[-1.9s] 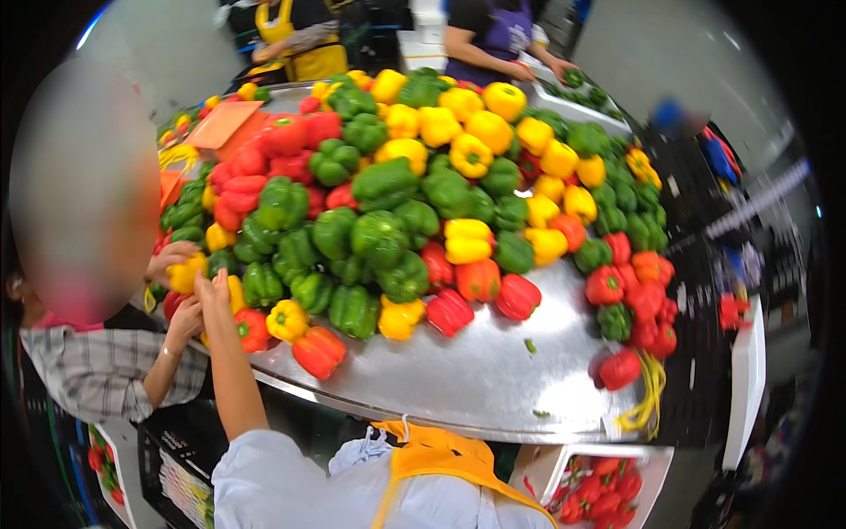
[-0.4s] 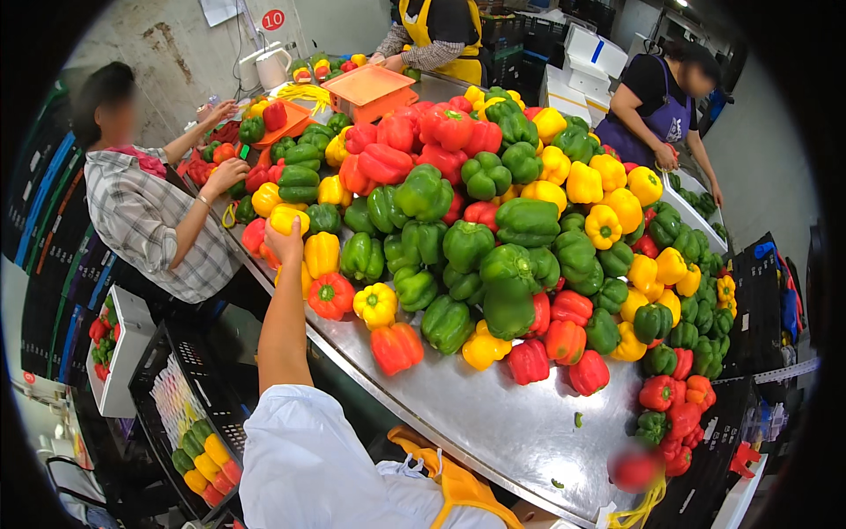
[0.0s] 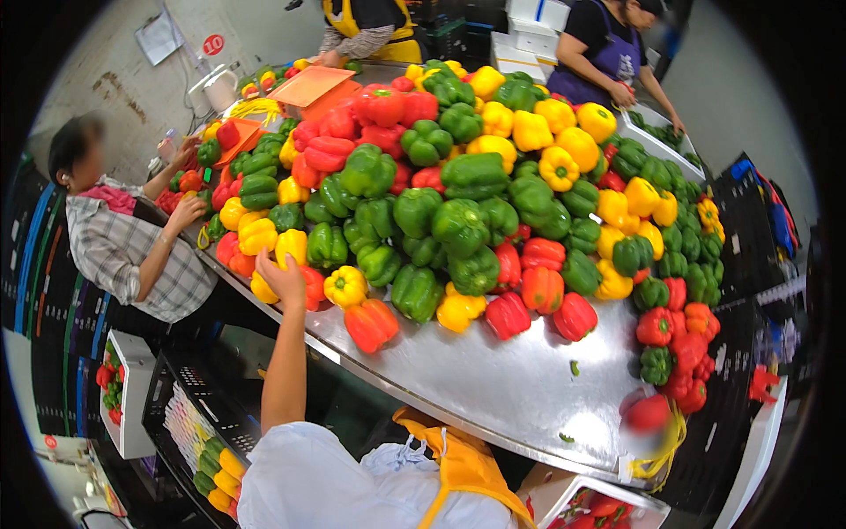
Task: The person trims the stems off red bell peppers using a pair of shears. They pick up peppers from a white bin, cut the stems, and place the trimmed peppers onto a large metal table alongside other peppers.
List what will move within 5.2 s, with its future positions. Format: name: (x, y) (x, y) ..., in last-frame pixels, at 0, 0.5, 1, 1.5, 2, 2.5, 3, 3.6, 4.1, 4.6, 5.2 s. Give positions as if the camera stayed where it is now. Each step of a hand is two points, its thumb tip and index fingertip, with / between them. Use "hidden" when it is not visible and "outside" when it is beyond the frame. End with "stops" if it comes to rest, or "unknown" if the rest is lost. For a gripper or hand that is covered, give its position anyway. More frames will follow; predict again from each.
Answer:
blocky red bell pepper: hidden outside outside outside outside outside outside (626, 386) (413, 81) (421, 71) (471, 104)
left hand: (288, 253)/(269, 247) (574, 486)/(578, 488) outside outside outside outside (610, 508)/(598, 523) (605, 346)/(607, 352) (424, 88)/(388, 68) (430, 80)/(413, 69) (604, 207)/(607, 199)
right hand: (535, 524)/(556, 523) outside outside outside outside outside outside outside/(529, 528) (545, 505)/(558, 506) (549, 507)/(558, 512) outside

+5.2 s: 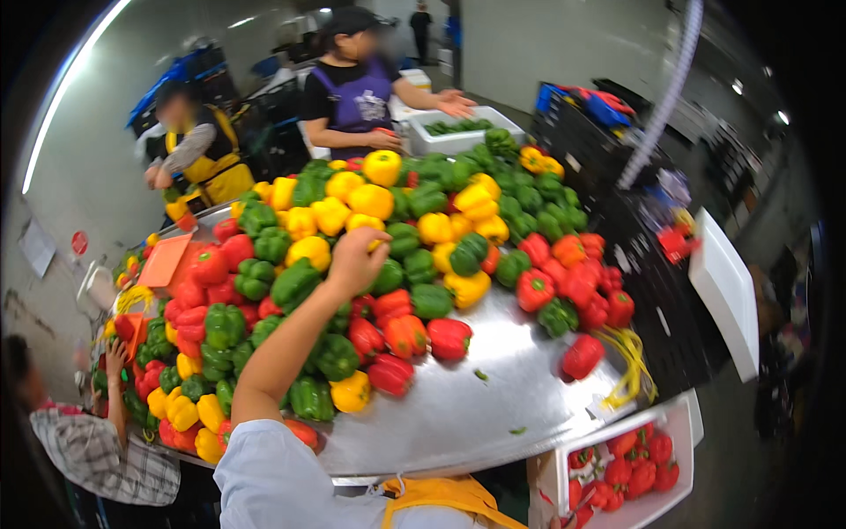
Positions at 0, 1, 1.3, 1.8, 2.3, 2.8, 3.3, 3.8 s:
red-handled shears: hidden outside outside (599, 518) (607, 511) stops
large red bell pepper: hidden hidden (575, 456) (635, 463) (648, 472) (639, 475) (641, 475) (649, 474)
left hand: (381, 249)/(380, 241) (562, 457)/(569, 447) (570, 460)/(577, 441) (622, 438)/(622, 454) (635, 454)/(635, 458) (627, 460)/(624, 461) (623, 471)/(621, 463) (631, 480)/(626, 453)
right hand: (553, 519)/(568, 514) outside outside (588, 524)/(603, 506) (590, 522)/(613, 507) (591, 518)/(606, 506) (599, 514)/(612, 501) (602, 509)/(604, 498)

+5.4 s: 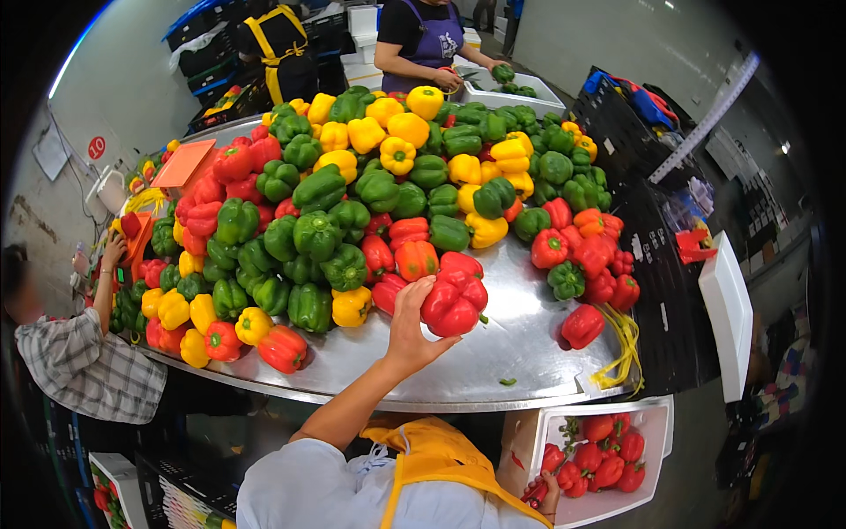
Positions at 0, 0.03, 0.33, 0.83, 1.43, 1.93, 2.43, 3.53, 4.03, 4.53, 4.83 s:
red-handled shears: (534, 492) (535, 492) (539, 488) hidden hidden hidden hidden outside (550, 528) stops
large red bell pepper: (453, 302) (449, 296) (418, 273) (293, 171) (260, 157) (172, 271) (150, 274) stops
left hand: (457, 336)/(432, 281) (453, 333)/(428, 280) (430, 317)/(399, 266) (269, 185)/(309, 174) (241, 168)/(275, 159) (161, 279)/(181, 265) (175, 270)/(191, 272) (569, 465)/(575, 455) (621, 452)/(619, 423) (625, 445)/(625, 425) (568, 486)/(579, 485)
right hand: (546, 473)/(543, 471) (546, 473)/(543, 472) (547, 468)/(544, 470) (550, 444)/(549, 445) (549, 403)/(550, 403) (541, 394)/(541, 393) (541, 400)/(542, 398) (536, 528)/(546, 517) outside/(548, 516) stops

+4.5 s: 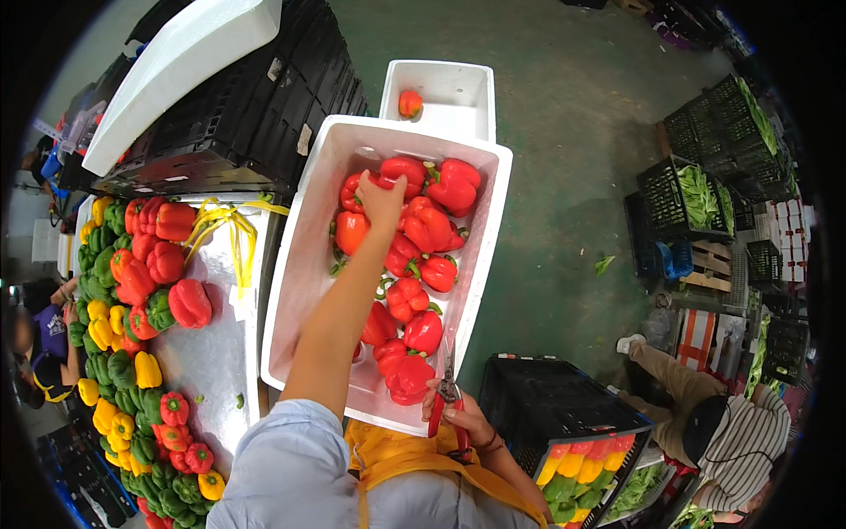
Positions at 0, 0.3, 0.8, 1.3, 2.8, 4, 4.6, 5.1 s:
red-handled shears: (448, 393) (448, 391) (447, 383) (405, 365) hidden (461, 414) (456, 408) (454, 406)
small red bell pepper: (439, 272) (442, 272) (395, 295) (363, 337) outside hidden hidden hidden
left hand: (405, 183)/(377, 178) (446, 277)/(452, 260) (404, 319)/(385, 275) (376, 359)/(355, 318) outside (402, 338)/(397, 334) (386, 321)/(362, 308) (342, 360)/(342, 320)
right hand: (447, 410)/(430, 385) (447, 410)/(430, 385) (429, 395)/(442, 357) (399, 390)/(408, 355) (328, 367)/(332, 346) (447, 423)/(452, 392) (445, 417)/(443, 388) (442, 415)/(442, 385)

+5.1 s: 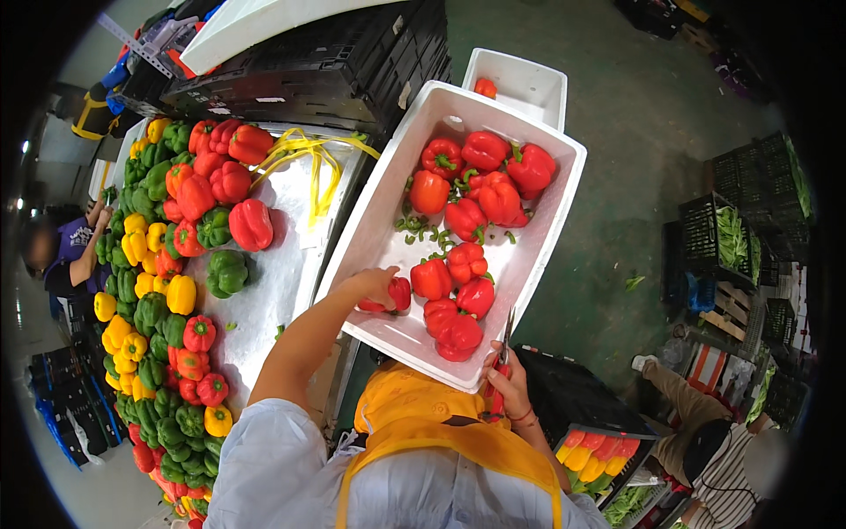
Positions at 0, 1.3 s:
red-handled shears: (501, 366) (438, 318)
tapered red bell pepper: (377, 299) (392, 282)
left hand: (393, 309)/(398, 271) (352, 272)/(396, 258)
right hand: (489, 372)/(492, 344) (428, 344)/(440, 305)

